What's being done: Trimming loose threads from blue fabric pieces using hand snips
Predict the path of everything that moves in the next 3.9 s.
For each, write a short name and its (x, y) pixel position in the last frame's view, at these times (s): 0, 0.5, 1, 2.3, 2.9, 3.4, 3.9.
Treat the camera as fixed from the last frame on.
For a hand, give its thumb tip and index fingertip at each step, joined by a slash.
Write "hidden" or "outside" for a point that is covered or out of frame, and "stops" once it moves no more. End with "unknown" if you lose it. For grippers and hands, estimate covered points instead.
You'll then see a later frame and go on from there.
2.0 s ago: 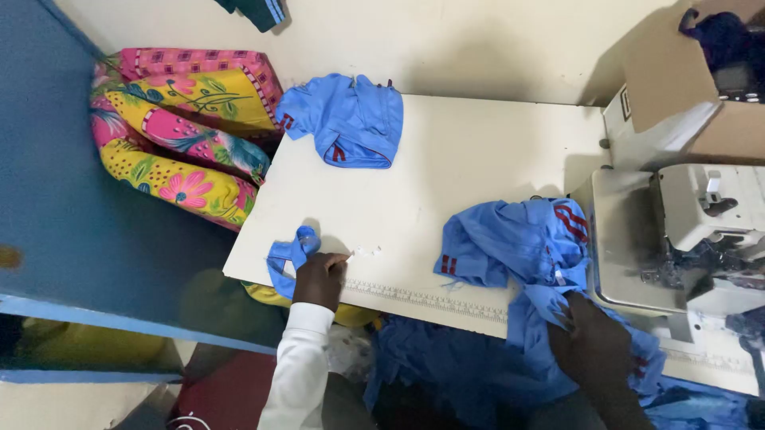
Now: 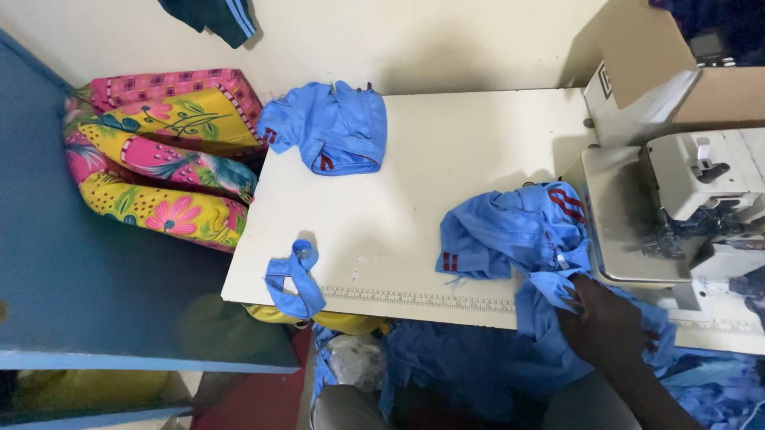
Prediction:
blue shirt with red trim: (568, 322) (570, 321) (572, 324) outside outside outside outside
right hand: (556, 309)/(568, 292) (561, 313)/(568, 287) (564, 305)/(574, 274) (710, 398)/(703, 376) outside outside outside/(694, 429)

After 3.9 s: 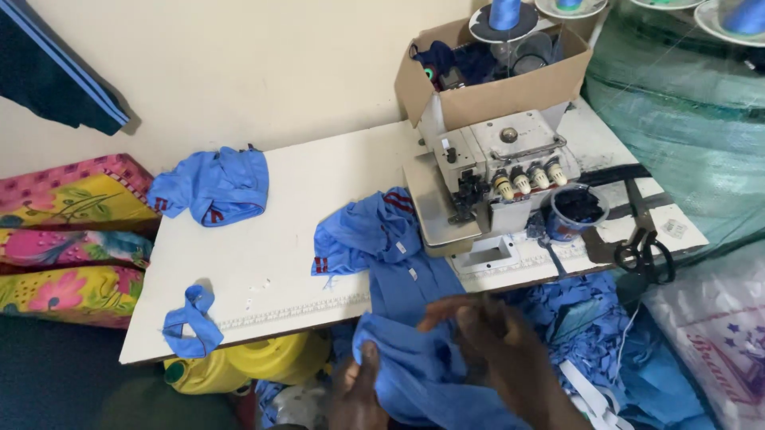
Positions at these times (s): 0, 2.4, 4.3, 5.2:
blue shirt with red trim: (418, 376) (380, 198) (379, 204) (379, 204)
blue shirt with red trim: (362, 235) (329, 189) (337, 164) (337, 164)
blue shirt with red trim: (215, 186) (215, 186) (151, 195) outside
left hand: (367, 345)/(387, 360) (383, 198)/(374, 175) (94, 264)/(101, 259) outside

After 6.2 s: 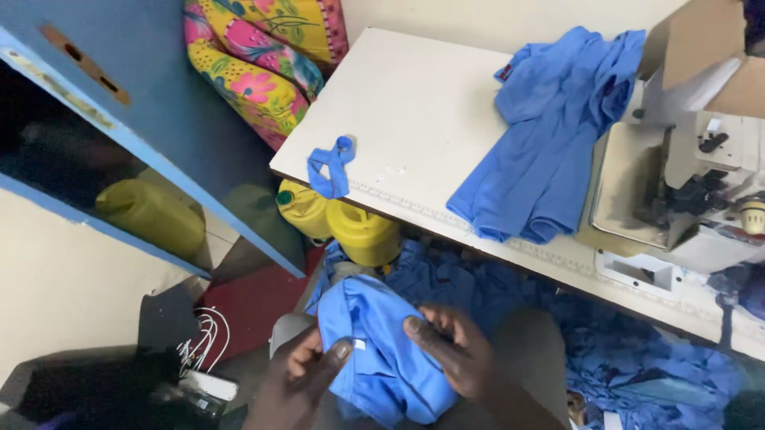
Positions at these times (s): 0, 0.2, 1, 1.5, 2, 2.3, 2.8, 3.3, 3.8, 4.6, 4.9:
metal thread snips: hidden hidden (420, 296) (395, 305) (372, 313) (347, 326) (332, 323) (329, 321) (360, 306) (356, 291) (355, 286)
blue shirt with red trim: (380, 349) (381, 337) (346, 330) (331, 279) (332, 308) (317, 325) (315, 318) (318, 314) (334, 323) (342, 303) (340, 329)
left hand: (342, 343)/(349, 347) (309, 321)/(309, 346) (309, 301)/(319, 329) (326, 286)/(338, 297) (308, 305)/(315, 288) (307, 317)/(305, 298) (310, 327)/(304, 307) (313, 327)/(307, 305) (333, 334)/(329, 316) (346, 324)/(341, 311) (344, 325)/(340, 286)
right hand: (409, 320)/(445, 343) (435, 290)/(446, 311) (383, 288)/(382, 279) (345, 324)/(361, 284) (351, 331)/(353, 316) (337, 336)/(329, 337) (319, 331)/(318, 343) (316, 329)/(323, 362) (345, 324)/(343, 311) (361, 316)/(360, 293) (340, 292)/(349, 314)

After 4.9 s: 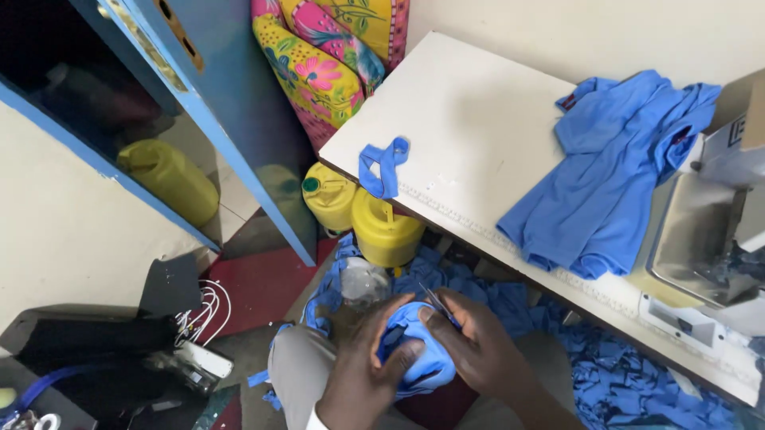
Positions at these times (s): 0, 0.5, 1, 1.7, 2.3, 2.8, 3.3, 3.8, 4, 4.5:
metal thread snips: (436, 305) (454, 302) (451, 300) (423, 339) (420, 343) (435, 334) (427, 347) (428, 350) (430, 350) (436, 356)
blue shirt with red trim: (415, 346) (416, 349) (418, 357) (390, 325) (393, 328) (409, 337) (393, 332) (395, 334) (397, 334) (408, 342)
left hand: (418, 342)/(411, 300) (376, 327)/(363, 361) (395, 343)/(410, 334) (374, 328)/(388, 336) (380, 331)/(395, 338) (396, 343)/(409, 333) (368, 339)/(367, 356) (369, 338)/(373, 355) (369, 339)/(371, 355) (400, 348)/(403, 337)
right hand: (422, 309)/(426, 332) (436, 308)/(458, 334) (429, 298)/(450, 323) (419, 347)/(394, 349) (416, 353)/(399, 360) (421, 345)/(426, 367) (420, 356)/(391, 347) (421, 356)/(394, 344) (422, 354)/(397, 359) (421, 356)/(432, 394)

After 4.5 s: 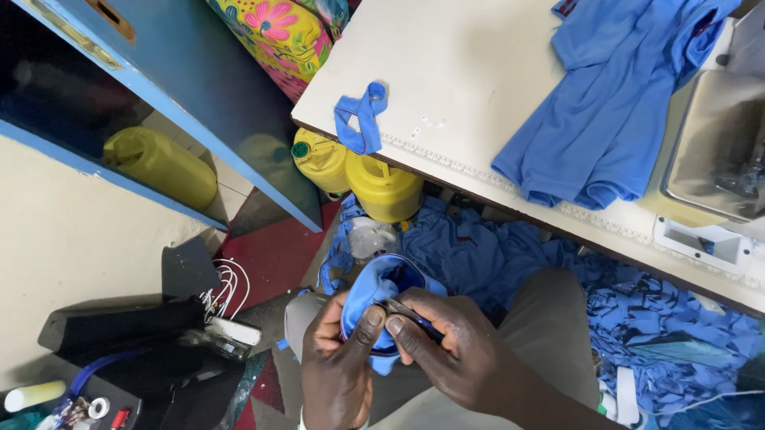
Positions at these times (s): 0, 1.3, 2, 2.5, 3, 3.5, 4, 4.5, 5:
metal thread snips: (409, 315) (394, 313) (395, 313) (403, 314) (400, 299) (387, 307) (386, 309) (396, 296) (395, 306)
blue shirt with red trim: (382, 303) (363, 310) (369, 313) (378, 311) (355, 299) (354, 303) (361, 305) (367, 312) (353, 309)
left hand: (378, 309)/(383, 296) (347, 315)/(361, 306) (369, 315)/(386, 328) (378, 306)/(389, 321) (337, 296)/(352, 289) (342, 303)/(347, 304) (344, 310)/(354, 311) (364, 312)/(372, 312) (344, 309)/(343, 327)
right hand: (390, 318)/(408, 354) (382, 322)/(369, 336) (379, 318)/(398, 352) (423, 294)/(409, 331) (390, 310)/(377, 322) (376, 317)/(355, 316) (372, 314)/(377, 353) (388, 311)/(379, 331) (383, 316)/(358, 315)

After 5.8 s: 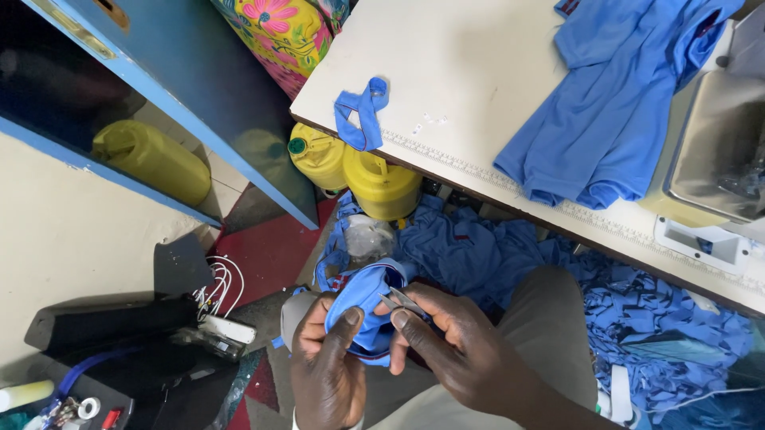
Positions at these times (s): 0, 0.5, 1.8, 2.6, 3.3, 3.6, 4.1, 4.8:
metal thread snips: (408, 306) (405, 316) (435, 246) (398, 306) (401, 291) (402, 305) stops
blue shirt with red trim: (366, 308) (371, 314) (391, 319) (358, 307) (371, 310) (364, 308) (368, 311) (372, 312)
left hand: (354, 309)/(358, 315) (377, 311)/(385, 317) (379, 309)/(392, 305) (357, 295)/(374, 301) (369, 302)/(383, 308) (347, 300)/(349, 314) (351, 306)/(350, 326) (365, 310)/(361, 300)
right hand: (396, 313)/(369, 315) (393, 323)/(406, 369) (418, 257)/(410, 261) (387, 316)/(369, 322) (394, 301)/(391, 328) (394, 316)/(373, 320) (392, 320)/(371, 323) (394, 319)/(385, 342)

